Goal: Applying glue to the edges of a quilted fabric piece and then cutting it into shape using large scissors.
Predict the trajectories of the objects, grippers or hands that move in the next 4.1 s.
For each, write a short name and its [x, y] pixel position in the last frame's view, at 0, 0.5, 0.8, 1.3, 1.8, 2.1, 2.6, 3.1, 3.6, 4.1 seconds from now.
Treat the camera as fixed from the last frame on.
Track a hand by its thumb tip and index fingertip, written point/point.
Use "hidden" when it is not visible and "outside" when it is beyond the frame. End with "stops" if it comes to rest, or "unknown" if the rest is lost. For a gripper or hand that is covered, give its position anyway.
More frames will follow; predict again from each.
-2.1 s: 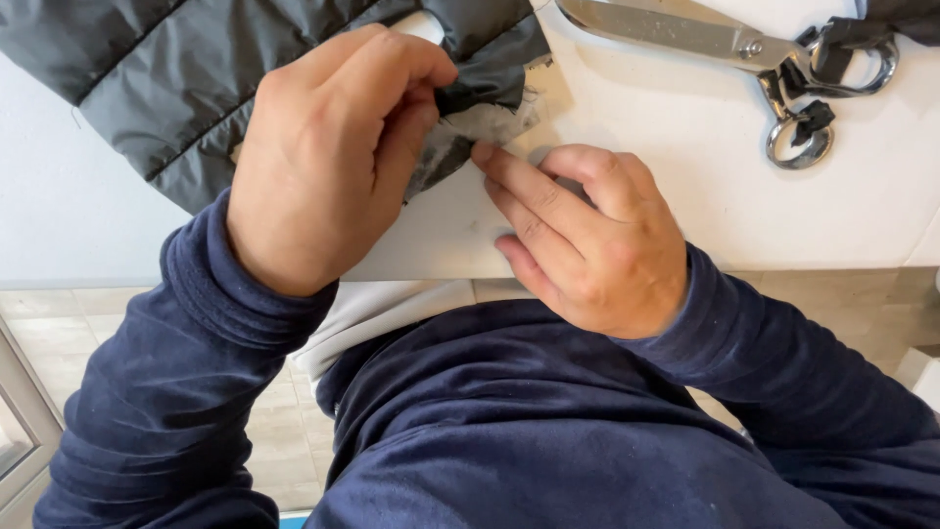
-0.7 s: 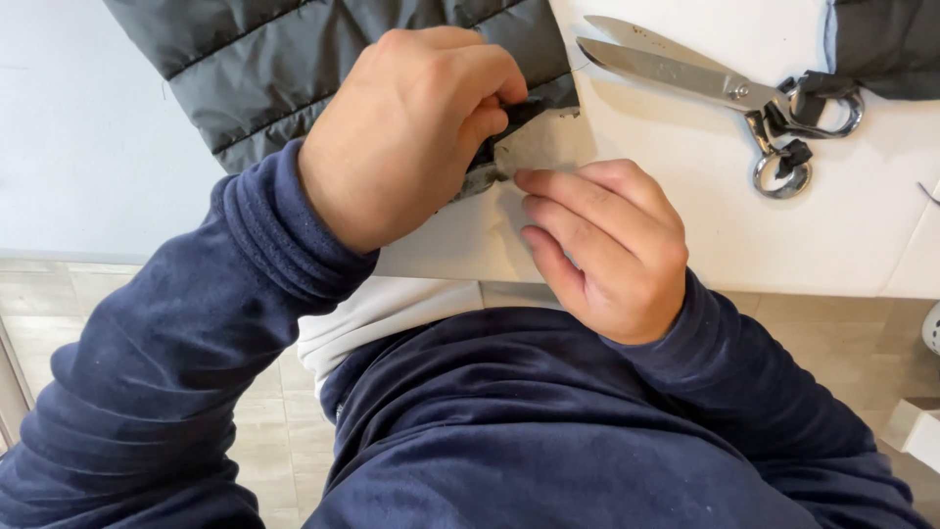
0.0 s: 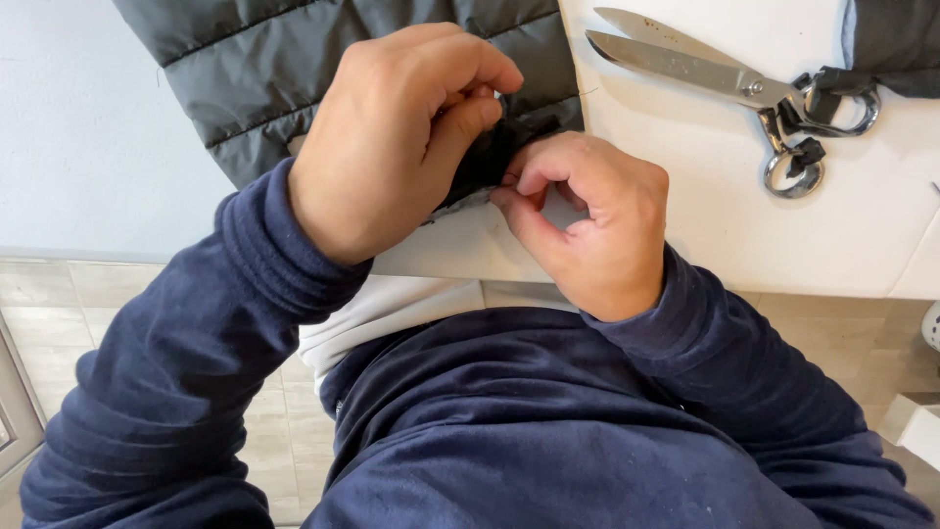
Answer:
dark quilted fabric piece with slot: [308, 59] [327, 54] [328, 64] [338, 76] [328, 79] [341, 75] [333, 77] [340, 70] [337, 58] [334, 67]
large metal tailor scissors: [754, 88] [754, 88] [754, 88] [754, 88] [754, 88] [754, 88] [754, 88] [754, 88] [764, 78] [808, 195]
left hand: [485, 103]/[506, 91] [453, 132]/[478, 152] [459, 147]/[475, 151] [467, 153]/[483, 135] [467, 160]/[481, 138] [470, 170]/[486, 143] [471, 165]/[484, 141] [458, 165]/[489, 155] [491, 159]/[460, 171] [483, 150]/[469, 161]
right hand: [496, 184]/[528, 200] [494, 228]/[516, 206] [513, 251]/[529, 231] [513, 274]/[549, 284] [497, 274]/[558, 301] [507, 284]/[578, 296] [522, 303]/[594, 332] [791, 154]/[803, 121] [808, 160]/[792, 89] [832, 324]/[845, 182]

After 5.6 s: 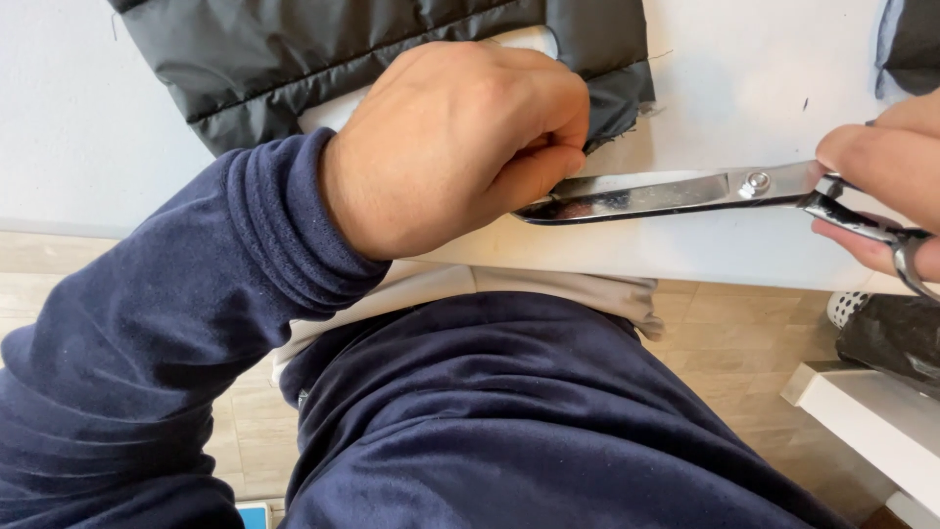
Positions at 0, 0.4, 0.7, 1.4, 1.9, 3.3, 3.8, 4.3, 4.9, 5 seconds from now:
dark quilted fabric piece with slot: [374, 29] [370, 28] [374, 29] [367, 40] [368, 38] outside outside outside outside outside
large metal tailor scissors: [756, 185] [764, 195] [752, 188] [709, 204] [673, 197] [830, 74] outside stops
left hand: [565, 151]/[545, 151] [569, 143]/[550, 146] [574, 140]/[553, 141] [568, 135]/[546, 139] [566, 133]/[545, 136] [350, 104]/[358, 87] [491, 160]/[524, 130] [469, 156]/[498, 139] [457, 236]/[419, 212] [386, 260]/[387, 251]
right hand: [835, 219]/[826, 173] [833, 220]/[823, 191] [802, 216]/[793, 177] [764, 201]/[787, 166] [699, 214]/[729, 165] [851, 161]/[864, 133] [665, 45]/outside outside outside outside/[819, 14]

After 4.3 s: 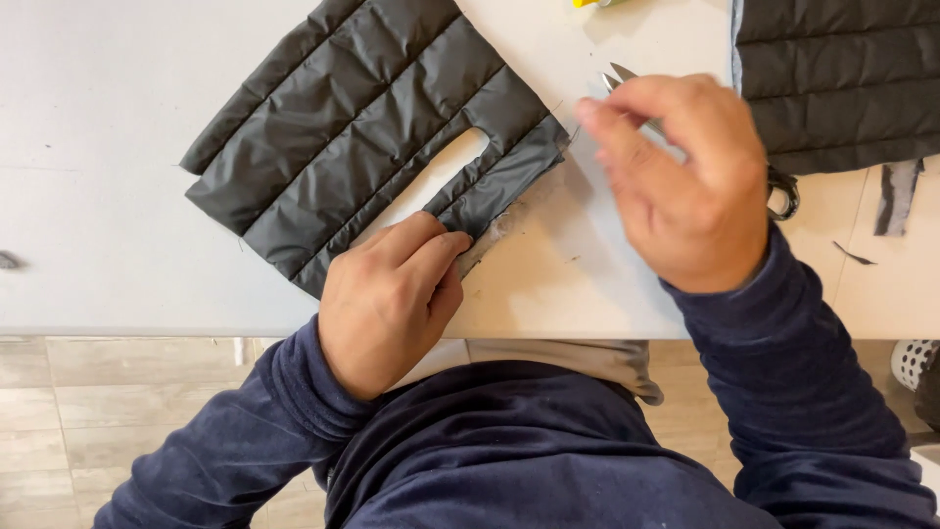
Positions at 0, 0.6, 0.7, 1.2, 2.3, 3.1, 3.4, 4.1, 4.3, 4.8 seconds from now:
dark quilted fabric piece with slot: [374, 144] [366, 162] [365, 167] [352, 177] [370, 158] [364, 161] [364, 152] [368, 149] [370, 151] [387, 154]
left hand: [446, 257]/[466, 241] [447, 315]/[415, 301] [395, 340]/[396, 333] [360, 333]/[364, 332] [458, 242]/[468, 220] [436, 230]/[453, 223] [429, 225]/[444, 220] [478, 224]/[479, 226] [476, 221]/[485, 225] [469, 221]/[482, 218]
right hand: [613, 117]/[585, 112] [685, 75]/[696, 84] [663, 109]/[682, 115] [500, 181]/[511, 185] [503, 240]/[496, 242] [486, 239]/[486, 247] [499, 251]/[513, 250] [494, 207]/[501, 214] [499, 206]/[502, 221] [539, 206]/[547, 214]

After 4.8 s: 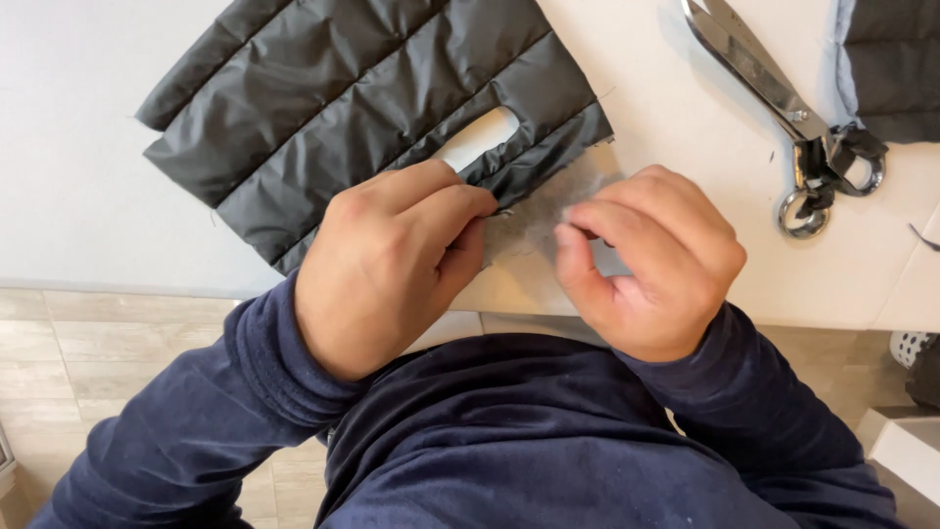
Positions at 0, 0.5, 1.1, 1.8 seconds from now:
left hand: [472, 212]/[490, 211] [492, 215]/[495, 230] [500, 218]/[492, 236] [492, 208]/[489, 228]
right hand: [563, 209]/[570, 217] [525, 202]/[525, 228] [551, 206]/[547, 235] [522, 212]/[526, 223]

